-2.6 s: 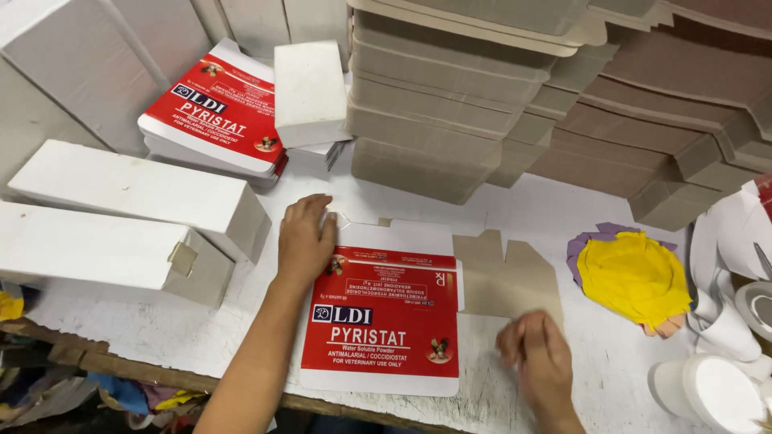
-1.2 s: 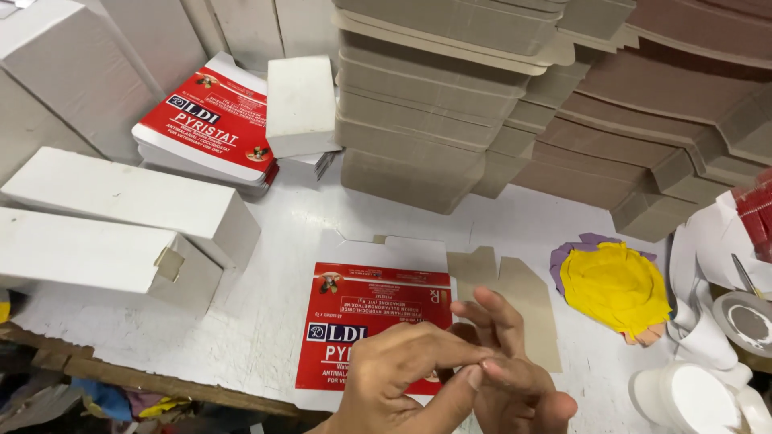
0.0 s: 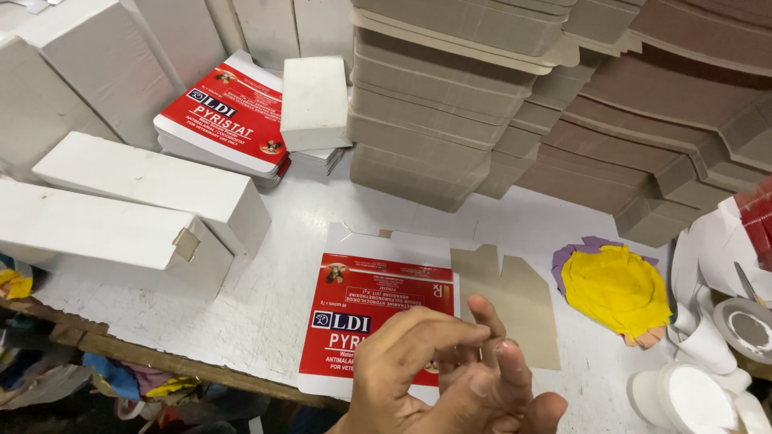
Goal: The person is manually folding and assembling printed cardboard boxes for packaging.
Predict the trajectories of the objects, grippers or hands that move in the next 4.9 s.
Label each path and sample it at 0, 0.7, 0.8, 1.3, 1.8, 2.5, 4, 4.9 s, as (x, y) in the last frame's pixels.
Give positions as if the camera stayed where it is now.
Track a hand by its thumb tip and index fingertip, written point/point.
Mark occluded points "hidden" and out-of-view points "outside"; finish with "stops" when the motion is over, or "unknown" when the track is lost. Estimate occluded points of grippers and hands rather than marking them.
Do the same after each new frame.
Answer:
left hand: (479, 368)/(475, 338) (470, 361)/(468, 363) (469, 360)/(467, 363) (464, 343)/(460, 335) (451, 325)/(445, 325) (451, 313)/(444, 311) (449, 319)/(438, 318) (443, 316)/(436, 312)
right hand: (562, 387)/(506, 347) (539, 397)/(488, 349) (535, 393)/(484, 344) (506, 387)/(474, 313) (472, 369)/(458, 306) (485, 368)/(460, 302) (519, 372)/(457, 327) (508, 372)/(454, 316)

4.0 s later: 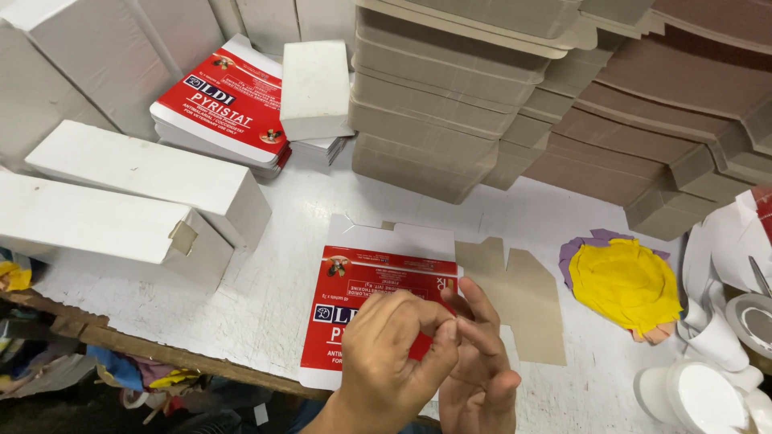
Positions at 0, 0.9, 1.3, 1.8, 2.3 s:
right hand: (525, 378)/(461, 330) (513, 377)/(457, 318) (524, 363)/(466, 300) (505, 380)/(449, 317) (498, 373)/(457, 301)

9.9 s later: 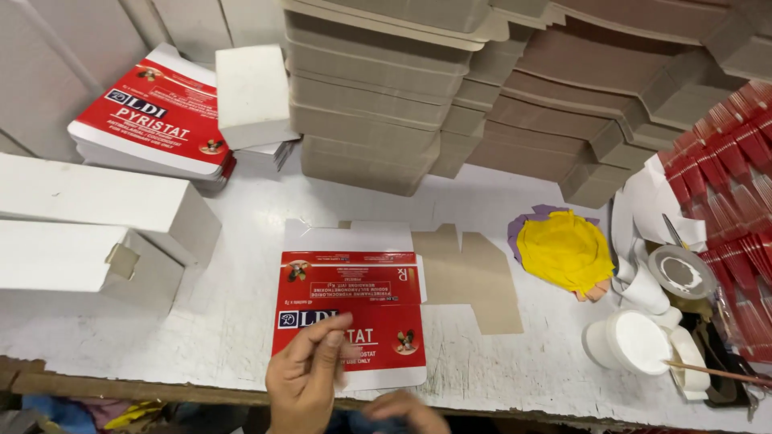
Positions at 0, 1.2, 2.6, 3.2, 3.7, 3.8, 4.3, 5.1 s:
red Pyristat cardboard box blank: (372, 300) (372, 300) (389, 332) (379, 333) (375, 328) (374, 328) (375, 332) (374, 339)
left hand: (334, 338)/(345, 322) (243, 276)/(261, 297) (337, 339)/(326, 308) (336, 342)/(328, 308) (334, 356)/(343, 332) (349, 390)/(343, 339) outside/(347, 360) outside/(339, 375)
right hand: (387, 425)/(391, 414) (427, 282)/(424, 277) (481, 352)/(510, 320) (502, 366)/(526, 331) (616, 370)/(656, 349) (607, 369)/(644, 346) (609, 366)/(643, 349) (530, 361)/(513, 342)

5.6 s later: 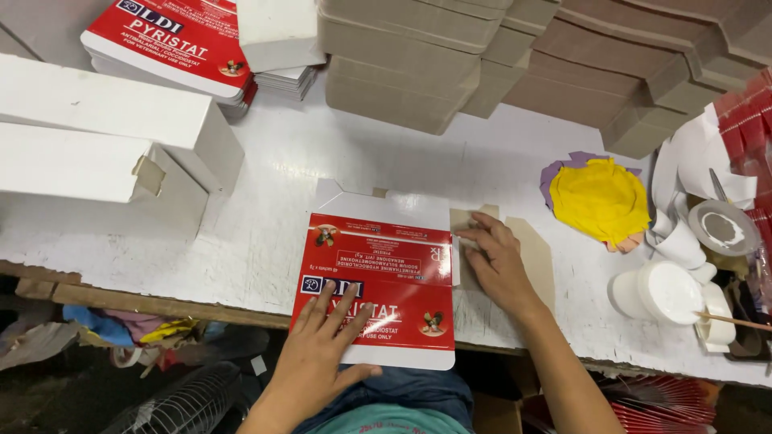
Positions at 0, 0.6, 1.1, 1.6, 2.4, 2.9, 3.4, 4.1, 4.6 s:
left hand: (380, 372)/(367, 307) (380, 371)/(367, 307) (381, 368)/(366, 305) (380, 371)/(366, 305) (381, 372)/(366, 307) (381, 368)/(363, 306) (343, 302)/(316, 252) (348, 303)/(324, 250) (346, 301)/(325, 247)
right hand: (470, 253)/(459, 236) (473, 254)/(460, 241) (474, 260)/(457, 246) (486, 277)/(473, 255) (522, 294)/(512, 271) (511, 285)/(536, 230) (460, 274)/(475, 228) stops

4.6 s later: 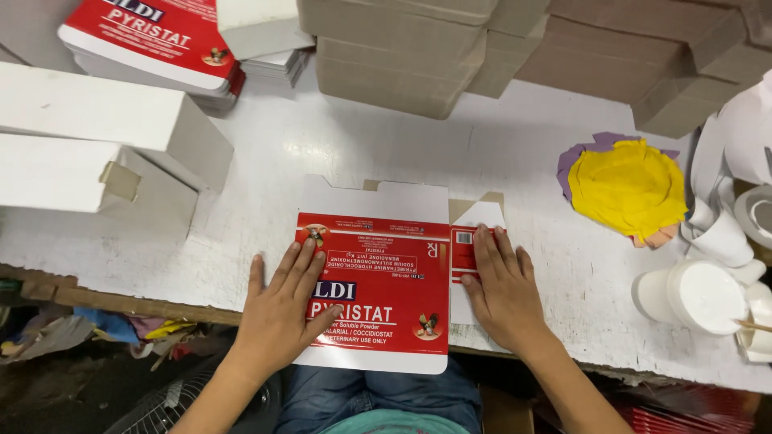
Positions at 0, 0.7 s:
red Pyristat cardboard box blank: (396, 275) (381, 281)
left hand: (338, 309)/(316, 251) (428, 308)/(420, 258)

